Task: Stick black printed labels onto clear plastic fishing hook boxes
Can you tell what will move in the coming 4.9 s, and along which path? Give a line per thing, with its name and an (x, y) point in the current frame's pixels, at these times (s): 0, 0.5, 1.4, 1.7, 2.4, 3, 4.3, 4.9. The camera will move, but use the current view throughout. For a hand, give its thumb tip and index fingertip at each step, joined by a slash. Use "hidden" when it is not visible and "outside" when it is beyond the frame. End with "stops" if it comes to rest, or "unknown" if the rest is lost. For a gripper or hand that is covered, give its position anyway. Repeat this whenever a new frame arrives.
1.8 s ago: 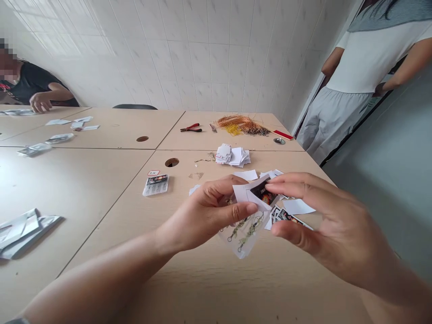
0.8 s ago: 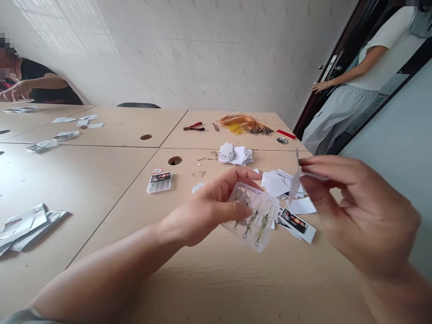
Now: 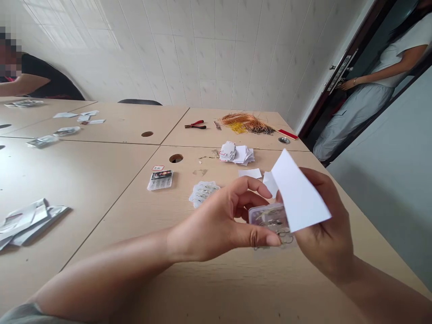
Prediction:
clear plastic fishing hook box: (271, 225) (280, 206) (211, 239) (213, 239) (225, 233) (235, 228) (210, 230) (216, 227)
black printed label: (299, 192) (333, 179) (263, 194) (260, 196) (272, 194) (279, 209) (268, 218) (267, 210)
white label backing paper: (299, 192) (333, 179) (258, 199) (257, 204) (270, 195) (274, 209) (262, 196) (258, 190)
left hand: (288, 247)/(271, 205) (274, 221)/(288, 211) (255, 176)/(241, 202) (246, 178)/(239, 206) (251, 214)/(262, 214) (275, 231)/(268, 201) (249, 182)/(233, 201) (242, 182)/(235, 199)
right hand: (286, 192)/(285, 178) (304, 186)/(288, 184) (277, 199)/(264, 201) (275, 203)/(266, 203) (276, 214)/(277, 202) (281, 210)/(277, 202) (283, 216)/(272, 230) (284, 207)/(273, 216)

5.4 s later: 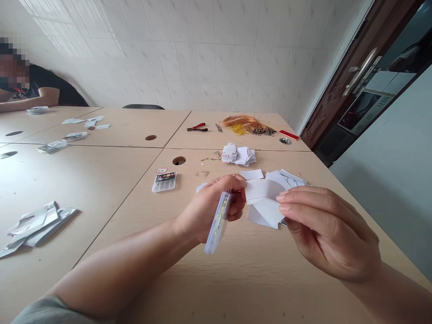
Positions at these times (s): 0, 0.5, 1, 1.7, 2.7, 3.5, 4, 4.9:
clear plastic fishing hook box: (218, 222) (223, 214) (233, 238) (232, 236) (257, 199) (269, 200) (271, 193) (257, 204)
black printed label: (271, 211) (295, 177) (273, 192) (268, 196) (301, 148) (306, 149) (309, 149) (277, 217)
white label backing paper: (262, 190) (264, 196) (255, 214) (255, 214) (255, 214) (255, 214) (255, 214) hidden
left hand: (245, 183)/(235, 197) (248, 184)/(241, 195) (269, 190)/(258, 199) (258, 196)/(252, 203) (259, 197)/(250, 179) (268, 190)/(257, 186) (267, 190)/(269, 187) (260, 198)/(272, 182)
right hand: (289, 209)/(276, 216) (294, 183)/(297, 174) (272, 195)/(271, 187) (268, 199)/(267, 190) (280, 197)/(308, 150) (285, 191)/(314, 151) (285, 185)/(312, 150) (271, 199)/(277, 213)

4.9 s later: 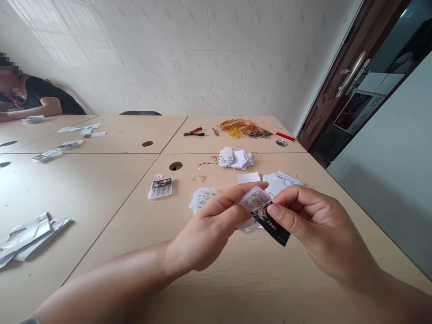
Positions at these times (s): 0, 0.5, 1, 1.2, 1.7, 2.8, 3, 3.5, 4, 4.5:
left hand: (255, 203)/(267, 186) (267, 231)/(273, 189) (269, 212)/(277, 188) (269, 214)/(278, 189) (269, 215)/(274, 190) (269, 211)/(279, 194) (269, 211)/(280, 194) (269, 210)/(284, 191) (270, 213)/(286, 192) (270, 213)/(284, 195)
right hand: (265, 204)/(272, 218) (262, 202)/(278, 223) (262, 202)/(280, 224) (262, 203)/(280, 224) (263, 201)/(278, 223) stops

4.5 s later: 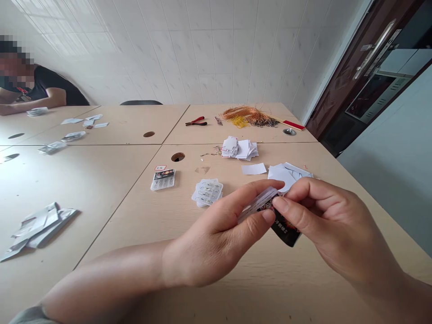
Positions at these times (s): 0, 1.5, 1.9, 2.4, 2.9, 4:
black printed label: (283, 225) (283, 225) (283, 224) (283, 224) (282, 224) (263, 195)
left hand: (280, 209)/(297, 189) (279, 207)/(298, 188) (280, 207)/(298, 189) (280, 207)/(294, 192) (281, 207)/(293, 194) (261, 182)/(273, 185)
right hand: (269, 197)/(286, 219) (270, 196)/(288, 220) (269, 196)/(288, 221) (269, 197)/(288, 221) (269, 195)/(286, 219) (262, 196)/(260, 188)

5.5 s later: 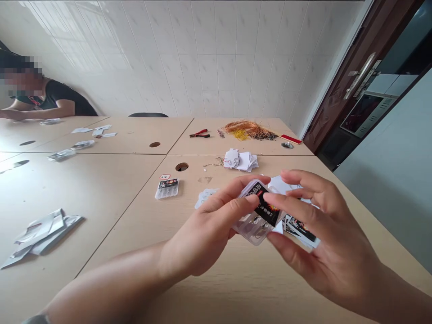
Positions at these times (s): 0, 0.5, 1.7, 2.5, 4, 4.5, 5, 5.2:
clear plastic fishing hook box: (257, 212) (252, 206) (252, 207) (179, 177) hidden (130, 182) stops
black printed label: (264, 203) (259, 195) (260, 196) (181, 171) hidden (134, 177) stops
white label backing paper: hidden hidden hidden (257, 221) (257, 221) (257, 221) (256, 217) (257, 208)
clear plastic hook box with black label: (167, 188) (167, 188) (167, 188) (167, 188) hidden (129, 190) stops
left hand: (262, 191)/(272, 182) (253, 182)/(264, 173) (251, 177)/(265, 173) (183, 176)/(179, 164) unknown
right hand: (275, 227)/(264, 199) (265, 231)/(268, 206) (271, 224)/(278, 210) (282, 235)/(279, 224) (279, 223)/(272, 214) (286, 216)/(283, 209) (283, 217)/(280, 207) (282, 215)/(277, 202)

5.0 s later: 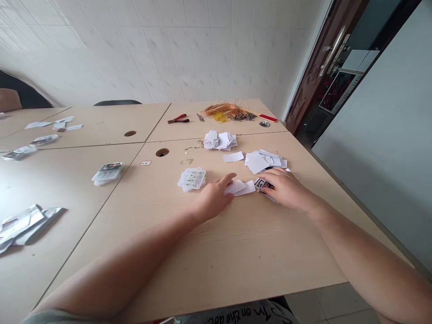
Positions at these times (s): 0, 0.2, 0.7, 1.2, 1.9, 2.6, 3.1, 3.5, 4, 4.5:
black printed label: hidden hidden hidden hidden (265, 167) (252, 156) (255, 184) (245, 195) (243, 170) (243, 172)
left hand: (232, 195)/(237, 177) (228, 183)/(231, 177) (233, 194)/(239, 180) (236, 188)/(238, 178) (261, 173)/(258, 165) (254, 152)/(252, 153) (257, 167)/(253, 177) (239, 178)/(234, 185) (234, 171)/(235, 171) (232, 162)/(236, 169)
right hand: (257, 185)/(255, 178) (255, 182)/(251, 173) (244, 195)/(244, 191) (250, 187)/(248, 181) (265, 167)/(265, 160) (263, 163)/(262, 156) (258, 177)/(253, 179) (257, 183)/(270, 172) (246, 165)/(248, 163) (252, 166)/(252, 167)

